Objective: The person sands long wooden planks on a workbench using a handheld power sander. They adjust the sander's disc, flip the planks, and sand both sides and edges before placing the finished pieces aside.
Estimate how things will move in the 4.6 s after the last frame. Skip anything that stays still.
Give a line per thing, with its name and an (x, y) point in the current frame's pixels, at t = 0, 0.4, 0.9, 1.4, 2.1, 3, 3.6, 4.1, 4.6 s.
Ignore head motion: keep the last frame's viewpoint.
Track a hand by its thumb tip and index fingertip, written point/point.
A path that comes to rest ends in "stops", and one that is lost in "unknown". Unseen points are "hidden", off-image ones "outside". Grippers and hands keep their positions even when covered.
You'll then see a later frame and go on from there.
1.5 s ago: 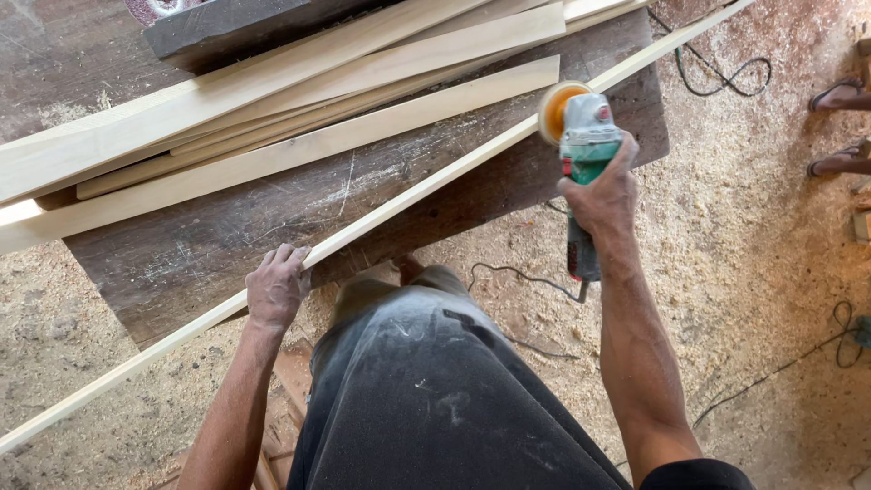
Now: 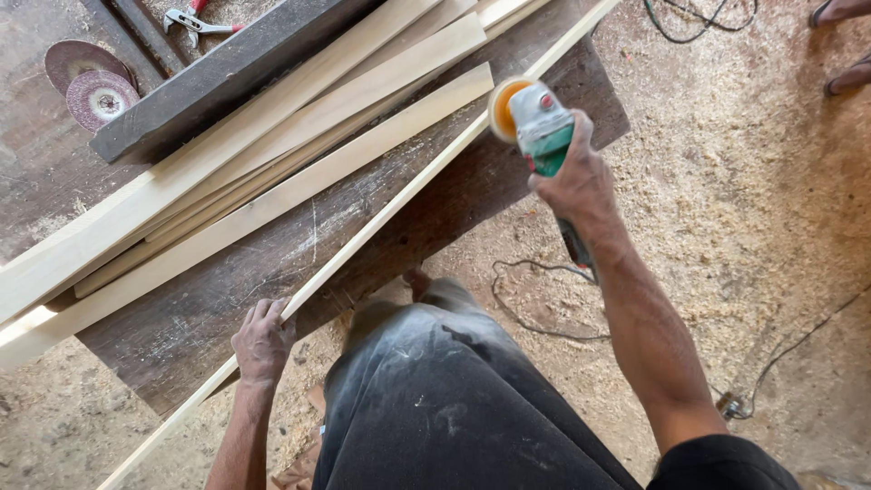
green and grey power sander with orange disc: (544, 143) (605, 178) (487, 248) (374, 297) (524, 163) (408, 242) (550, 128) (609, 195) (532, 234)
long thin pale wooden plank: (365, 235) (372, 224) (336, 275) (312, 301) (341, 271) (354, 254) (364, 243) (373, 220) (286, 298)
left hand: (293, 321)/(286, 305) (398, 197)/(394, 178) (338, 285)/(334, 275) (304, 309)/(303, 302) (306, 310)/(302, 299) (308, 307)/(306, 289) (310, 311)/(302, 298) (400, 193)/(398, 191) (337, 242)/(333, 240)
right hand: (537, 176)/(577, 108) (581, 195)/(628, 155) (474, 280)/(512, 217) (390, 329)/(398, 265) (518, 197)/(555, 130) (419, 279)/(441, 215) (544, 161)/(585, 90) (581, 214)/(638, 178) (511, 264)/(561, 208)

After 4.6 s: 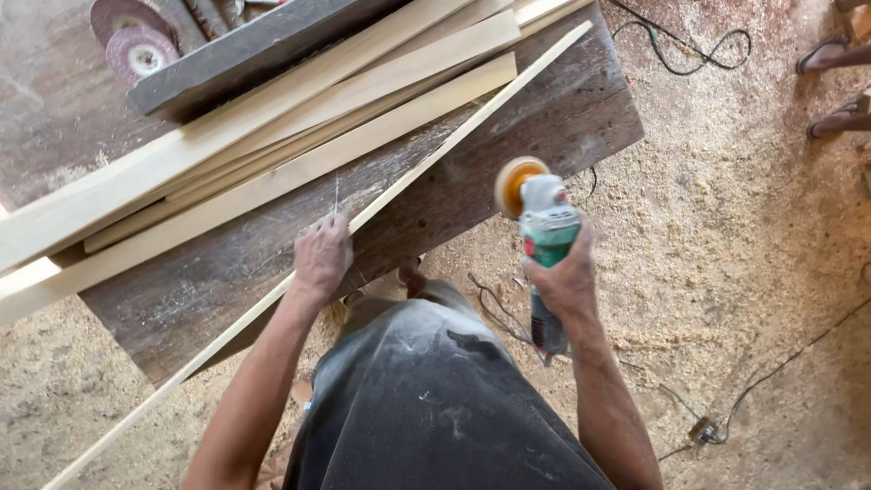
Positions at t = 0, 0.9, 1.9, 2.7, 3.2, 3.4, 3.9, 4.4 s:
green and grey power sander with orange disc: (547, 231) (417, 224) (519, 125) (570, 105) (546, 107) (582, 89) (461, 158) (489, 200)
long thin pale wooden plank: (293, 282) (287, 284) (296, 274) (319, 257) (321, 256) (317, 261) (315, 263) (314, 269)
right hand: (525, 260)/(577, 208) (430, 264)/(446, 195) (515, 164)/(550, 98) (563, 139)/(608, 72) (546, 144)/(582, 76) (572, 122)/(616, 62) (469, 201)/(495, 132) (479, 236)/(508, 171)

